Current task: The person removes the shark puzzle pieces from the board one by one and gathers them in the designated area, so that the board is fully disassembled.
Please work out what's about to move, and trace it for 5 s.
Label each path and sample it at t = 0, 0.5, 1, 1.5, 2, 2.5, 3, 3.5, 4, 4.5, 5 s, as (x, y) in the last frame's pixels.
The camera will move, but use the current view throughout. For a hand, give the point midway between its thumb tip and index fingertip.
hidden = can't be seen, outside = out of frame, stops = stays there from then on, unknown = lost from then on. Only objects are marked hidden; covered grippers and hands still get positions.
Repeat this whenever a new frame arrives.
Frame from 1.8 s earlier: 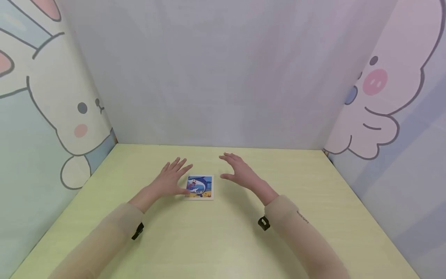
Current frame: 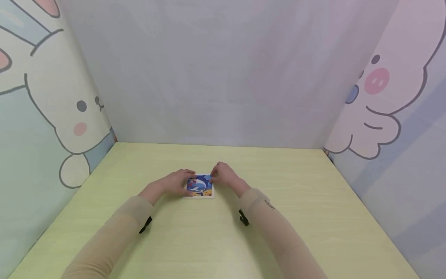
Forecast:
light blue corner puzzle piece: (208, 177) (208, 178) (208, 177) (208, 176) (210, 172) (225, 167) (242, 167) (252, 170) stops
right hand: (209, 180) (210, 180) (210, 179) (211, 176) (213, 171) (227, 166) (245, 166) (256, 169) (258, 171) (255, 168) (241, 166)

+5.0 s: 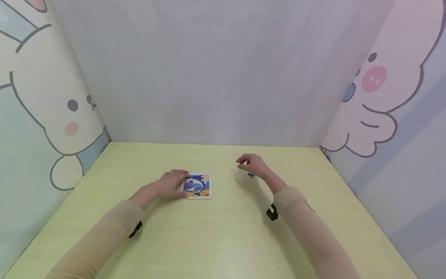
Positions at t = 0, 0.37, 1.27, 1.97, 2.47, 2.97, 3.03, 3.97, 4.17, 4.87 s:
dark blue edge puzzle piece: (197, 177) (197, 177) (197, 177) (197, 177) (197, 177) (197, 176) (197, 176) (199, 172) (202, 170) (217, 165)
right hand: (238, 166) (225, 168) (200, 180) (201, 181) (200, 181) (199, 179) (199, 178) (199, 173) (202, 172) (217, 166)

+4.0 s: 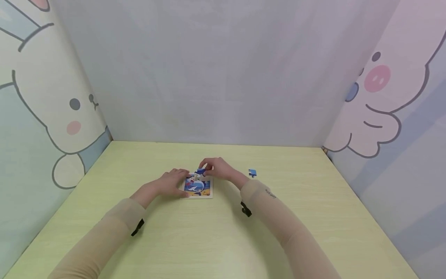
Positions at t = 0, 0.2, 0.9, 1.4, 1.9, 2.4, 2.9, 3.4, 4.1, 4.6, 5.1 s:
dark blue edge puzzle piece: (200, 171) (203, 169) (218, 165) (234, 166) (239, 170) stops
right hand: (200, 173) (203, 171) (218, 166) (235, 167) (241, 171) (242, 172) (239, 169) (229, 165) (208, 171) (196, 176) (192, 179)

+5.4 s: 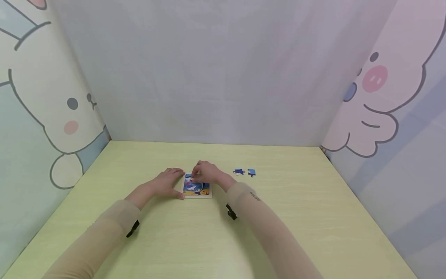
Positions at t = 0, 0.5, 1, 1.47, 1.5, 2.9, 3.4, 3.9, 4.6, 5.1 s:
blue and white corner puzzle piece: (189, 177) (188, 177) (189, 176) (189, 175) (189, 175) (202, 166) (216, 164) (223, 170) stops
right hand: (191, 181) (190, 182) (190, 181) (189, 177) (188, 177) (203, 165) (217, 162) (225, 169) (225, 169) (216, 173)

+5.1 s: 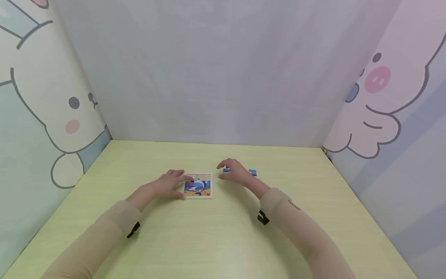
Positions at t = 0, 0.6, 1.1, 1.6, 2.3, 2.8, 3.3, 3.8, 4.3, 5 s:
right hand: (217, 173) (206, 184) (205, 187) (206, 187) (206, 187) (207, 184) (207, 184) stops

